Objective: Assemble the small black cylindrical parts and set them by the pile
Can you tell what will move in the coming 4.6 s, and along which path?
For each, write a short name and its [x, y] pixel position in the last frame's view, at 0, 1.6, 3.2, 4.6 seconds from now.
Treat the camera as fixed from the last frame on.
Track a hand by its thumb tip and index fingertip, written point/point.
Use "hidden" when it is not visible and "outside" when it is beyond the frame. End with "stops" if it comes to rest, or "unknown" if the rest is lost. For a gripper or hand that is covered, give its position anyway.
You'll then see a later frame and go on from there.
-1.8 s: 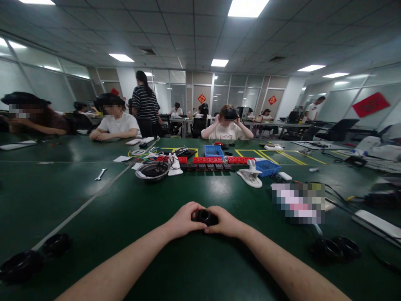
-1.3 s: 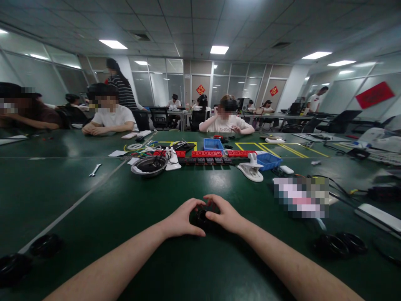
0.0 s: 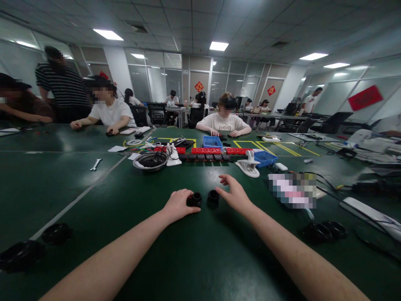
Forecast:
black plastic ring collar: [194, 200] [342, 258] [341, 253] [341, 253]
small black cylindrical insert: [213, 197] [213, 197] [386, 256] [326, 249]
left hand: [201, 209]/[195, 198] [218, 234]/[217, 225] [214, 221]/[203, 224] [172, 248]/[169, 250]
right hand: [217, 189]/[218, 179] [337, 260]/[347, 248] [378, 256]/[389, 254] [210, 197]/[216, 208]

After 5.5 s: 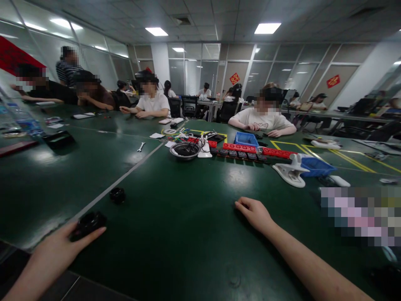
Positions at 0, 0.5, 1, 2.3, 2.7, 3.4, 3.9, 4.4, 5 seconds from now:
black cylindrical part with collar: [189, 209] [219, 208] [241, 196] [241, 199] [241, 200] [242, 199] [239, 195] [240, 200] [242, 200]
right hand: [236, 202]/[239, 210] [243, 197]/[244, 205] [256, 189]/[250, 185] [240, 211]/[238, 197] [241, 213]/[241, 204] [242, 212]/[239, 202] [237, 202]/[242, 196] [241, 212]/[238, 202] [243, 211]/[238, 201]

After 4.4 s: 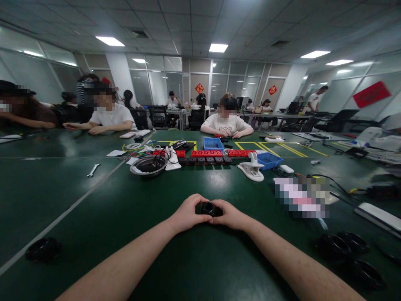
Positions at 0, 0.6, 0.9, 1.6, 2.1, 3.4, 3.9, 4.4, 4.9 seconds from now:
right hand: [210, 222]/[207, 211] [211, 221]/[206, 211] [210, 221]/[206, 211] [205, 216]/[208, 204] [210, 221]/[207, 211] [206, 213]/[211, 206] [210, 222]/[207, 210] stops

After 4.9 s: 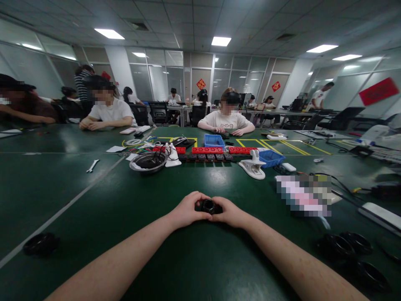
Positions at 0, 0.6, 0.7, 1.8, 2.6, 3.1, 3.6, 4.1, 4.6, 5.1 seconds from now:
left hand: [212, 218]/[211, 202] [213, 207]/[207, 196] [213, 207]/[207, 196] [213, 214]/[213, 200] [213, 215]/[213, 200] [212, 211]/[209, 198] [212, 215]/[212, 200] stops
right hand: [209, 220]/[208, 210] [207, 208]/[212, 203] [207, 209]/[211, 201] [212, 217]/[209, 208] [213, 217]/[211, 208] [205, 214]/[206, 199] [211, 219]/[207, 208] [212, 217]/[207, 208] [210, 219]/[212, 207] [208, 222]/[205, 203]

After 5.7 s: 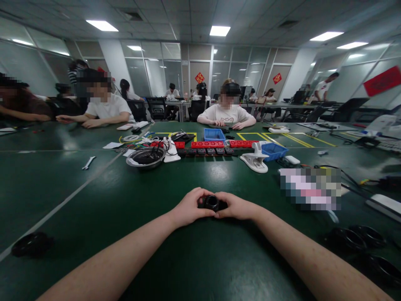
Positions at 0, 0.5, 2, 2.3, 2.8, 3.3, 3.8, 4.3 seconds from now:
left hand: [216, 215]/[214, 198] [217, 214]/[215, 198] [216, 214]/[213, 199] [216, 214]/[214, 197] [215, 213]/[214, 197] [213, 203]/[209, 191] [214, 213]/[214, 196] [214, 212]/[214, 196]
right hand: [215, 217]/[207, 205] [214, 216]/[208, 205] [212, 218]/[211, 206] [213, 216]/[211, 206] [215, 215]/[210, 207] [208, 205]/[211, 197] [213, 216]/[209, 205] [214, 214]/[209, 205]

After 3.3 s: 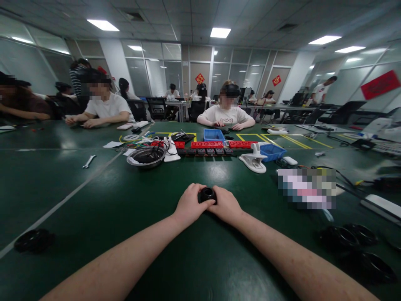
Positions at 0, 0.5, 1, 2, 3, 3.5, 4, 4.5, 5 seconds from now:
left hand: [212, 201]/[208, 190] [213, 211]/[213, 195] stops
right hand: [207, 203]/[210, 196] [212, 214]/[208, 203] [213, 212]/[208, 204] [208, 211]/[213, 201] [212, 213]/[207, 203] [213, 214]/[210, 205] [208, 210]/[213, 200] [210, 214]/[206, 198] [211, 213]/[207, 203]

